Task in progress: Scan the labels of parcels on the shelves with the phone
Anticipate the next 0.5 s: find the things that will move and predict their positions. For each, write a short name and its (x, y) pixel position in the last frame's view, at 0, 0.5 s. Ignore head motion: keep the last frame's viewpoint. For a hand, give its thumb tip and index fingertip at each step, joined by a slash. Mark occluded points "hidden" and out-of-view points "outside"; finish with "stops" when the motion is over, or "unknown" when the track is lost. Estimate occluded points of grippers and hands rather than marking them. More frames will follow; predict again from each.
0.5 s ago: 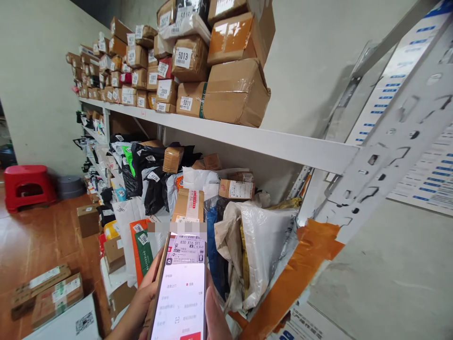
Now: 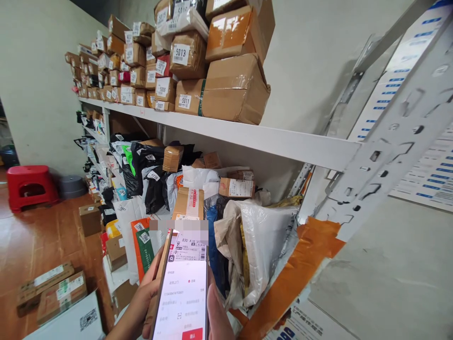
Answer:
right hand: (207, 281)/(190, 263) (196, 317)/(199, 256)

